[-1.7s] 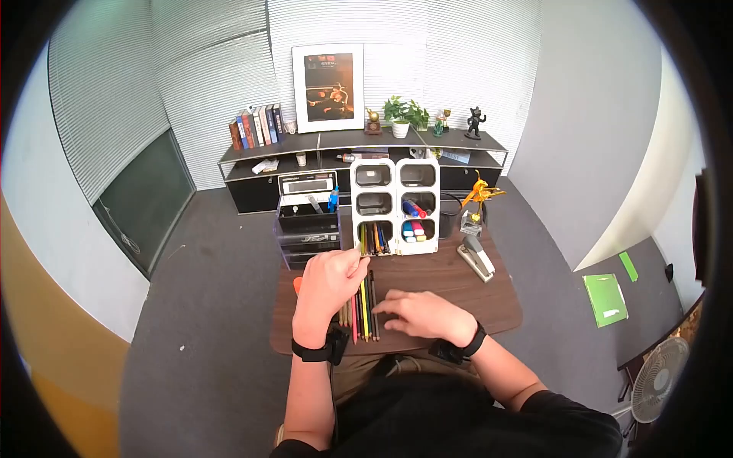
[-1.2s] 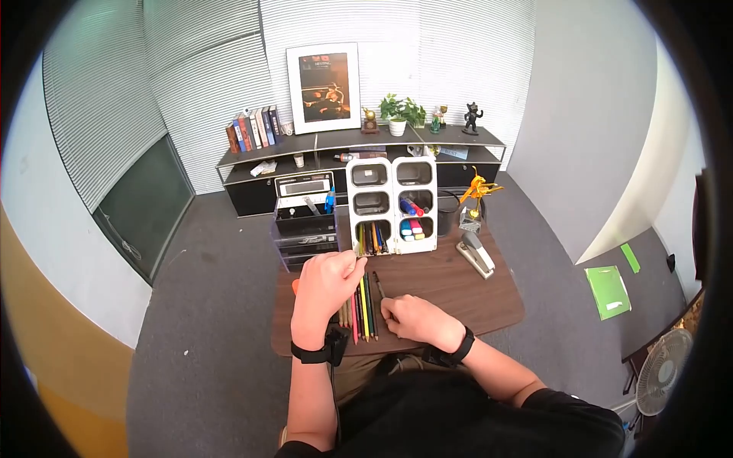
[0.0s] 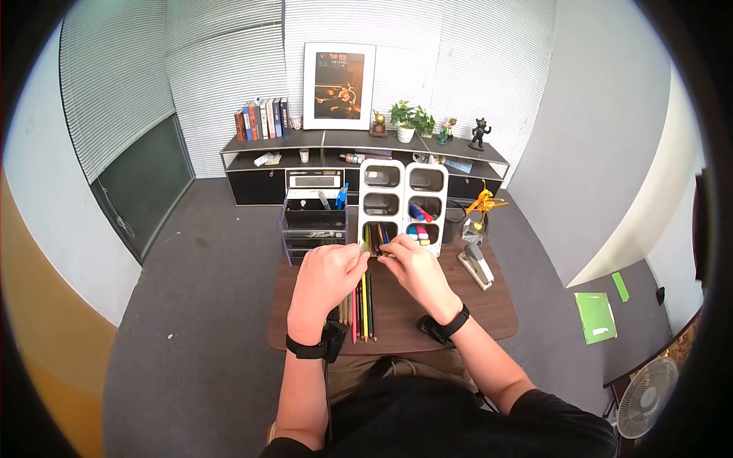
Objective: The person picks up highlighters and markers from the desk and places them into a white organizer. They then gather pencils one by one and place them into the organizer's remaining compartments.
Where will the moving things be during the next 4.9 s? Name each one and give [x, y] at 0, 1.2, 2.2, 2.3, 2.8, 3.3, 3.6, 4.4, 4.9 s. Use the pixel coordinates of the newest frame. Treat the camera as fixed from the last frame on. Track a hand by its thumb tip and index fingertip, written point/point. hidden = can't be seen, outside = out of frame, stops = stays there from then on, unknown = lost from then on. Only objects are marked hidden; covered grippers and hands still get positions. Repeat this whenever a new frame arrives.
black pencil: [371, 306] [376, 301] [398, 243] [384, 239] [375, 245] hidden hidden hidden hidden
dark green pencil: [368, 308] [368, 308] [368, 308] [368, 308] [368, 308] [368, 308] [372, 303] [416, 280] [405, 242]
right hand: [383, 259]/[384, 251] [378, 336]/[382, 324] [408, 256]/[410, 246] [393, 249]/[392, 242] [380, 256]/[380, 250] [375, 332]/[371, 319] [373, 335]/[372, 322] [423, 276]/[427, 269] [412, 253]/[417, 251]

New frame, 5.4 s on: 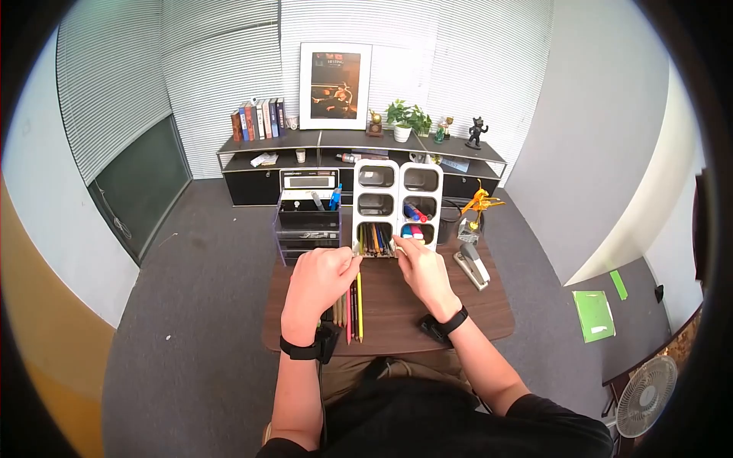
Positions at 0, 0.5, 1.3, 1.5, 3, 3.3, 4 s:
yellow pencil: [360, 307] [360, 307] [374, 299] [383, 288] [375, 240] stops
black pencil: [356, 309] [356, 309] [356, 309] [356, 309] [356, 309] [356, 309] [377, 302]
right hand: [399, 251]/[397, 242] [373, 329]/[370, 318] [383, 333]/[381, 322] [401, 300]/[400, 288] [387, 275]/[386, 267] [365, 337]/[358, 322] [365, 341]/[372, 329]

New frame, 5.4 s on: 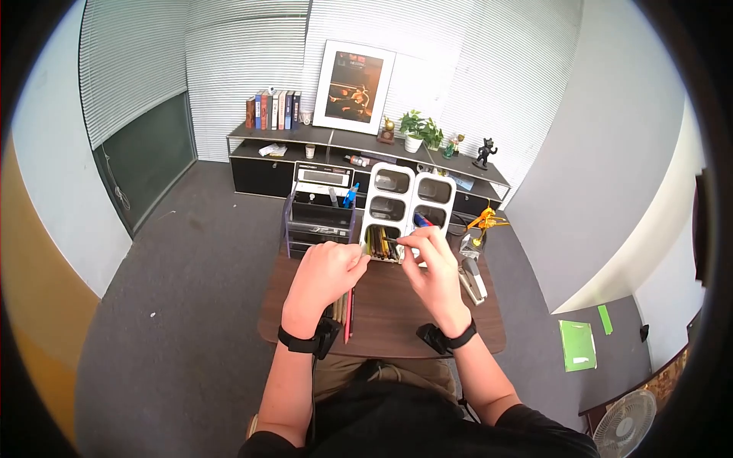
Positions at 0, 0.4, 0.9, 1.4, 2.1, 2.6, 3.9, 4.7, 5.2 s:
black and red pencil: [353, 313] [353, 313] [353, 313] [362, 306] [391, 281] [412, 249] hidden hidden hidden
pinkish red pencil: [348, 314] [348, 314] [348, 314] [348, 314] [348, 314] [348, 314] [357, 310] [409, 299] [413, 238]
right hand: [405, 253]/[404, 241] [391, 253]/[388, 244] [366, 328]/[360, 317] [366, 331]/[367, 316] [402, 289]/[404, 285] [426, 258]/[430, 254] [354, 341]/[358, 332] [416, 288]/[424, 282] [418, 240]/[425, 240]

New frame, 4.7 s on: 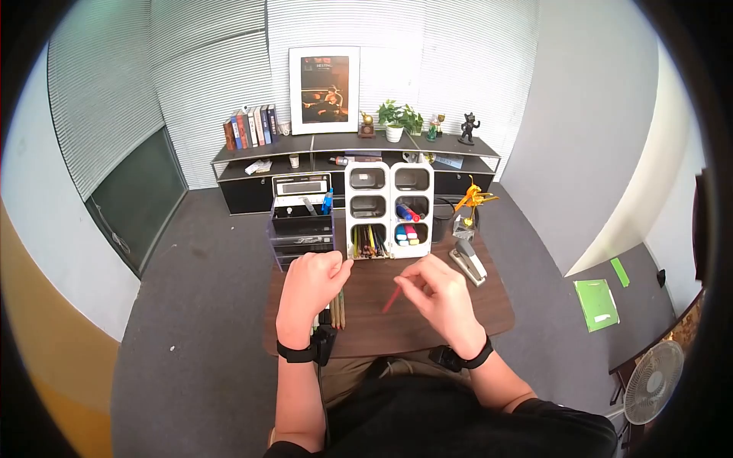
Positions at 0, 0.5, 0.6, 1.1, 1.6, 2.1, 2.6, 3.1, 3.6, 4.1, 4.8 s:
pinkish red pencil: [395, 295] [391, 234] [381, 234] [374, 242] [373, 241] [373, 241] [373, 241] hidden hidden hidden hidden
olive wooden pencil: [342, 308] [342, 308] [342, 308] [342, 308] [342, 308] [344, 307] [354, 305] [381, 288] [381, 213] [374, 211] [374, 211]
right hand: [400, 283]/[407, 276] [396, 234]/[403, 233] [387, 237]/[393, 235] [381, 250]/[380, 244] [348, 330]/[348, 316] [347, 334]/[351, 314] [364, 322]/[369, 312] [386, 291]/[391, 283] [385, 220]/[388, 213] [387, 229]/[389, 222] [345, 340]/[349, 319]

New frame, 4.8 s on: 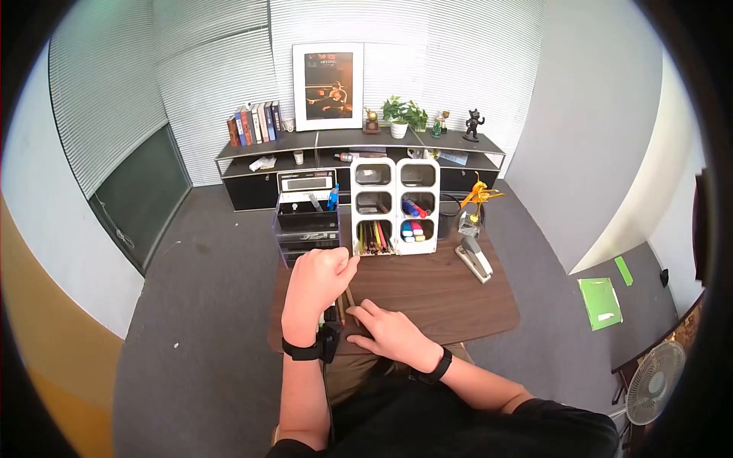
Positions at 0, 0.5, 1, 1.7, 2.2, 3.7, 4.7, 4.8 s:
tan wooden pencil: [352, 303] [361, 299] [389, 220] [379, 212] [375, 208] hidden hidden hidden
brown wooden pencil: [341, 309] [341, 309] [341, 309] [341, 309] [343, 305] [370, 212] hidden hidden
right hand: [351, 337]/[355, 316] [374, 309]/[376, 297] [396, 227]/[398, 219] [389, 217]/[390, 214] [348, 331]/[347, 315] [372, 218]/[372, 214] [338, 331]/[343, 315] [341, 332]/[347, 315]

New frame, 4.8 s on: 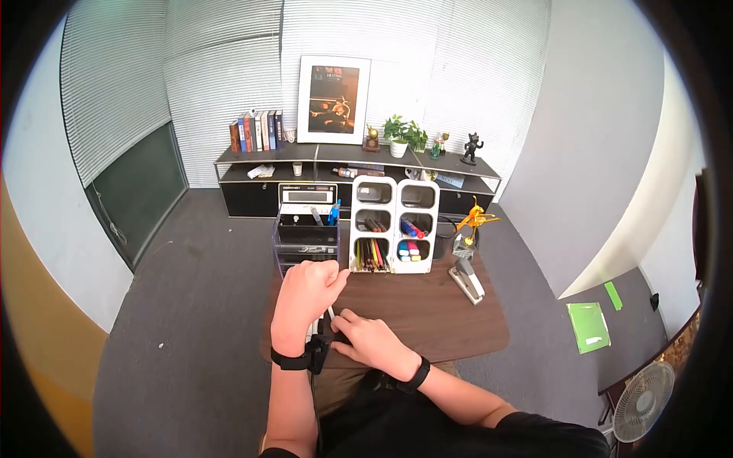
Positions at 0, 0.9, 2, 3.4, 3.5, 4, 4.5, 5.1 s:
white marker with black cap: [332, 317] [378, 301] [428, 194] hidden hidden hidden hidden hidden
white marker with black cap: hidden hidden hidden [328, 311] [328, 311] [348, 313] [358, 329] [440, 216]
left hand: [345, 272]/[321, 284] [364, 286]/[354, 286] [376, 278]/[359, 280] [336, 251]/[327, 266] [334, 249]/[326, 265] [341, 252]/[331, 265] [346, 260]/[334, 271] [355, 268]/[342, 276]
right hand: [334, 345]/[341, 329] [383, 314]/[386, 306] [430, 195]/[435, 188] [353, 315]/[352, 311] [343, 335]/[329, 322] [367, 325]/[351, 312] [362, 329]/[358, 322] [434, 216]/[441, 215]

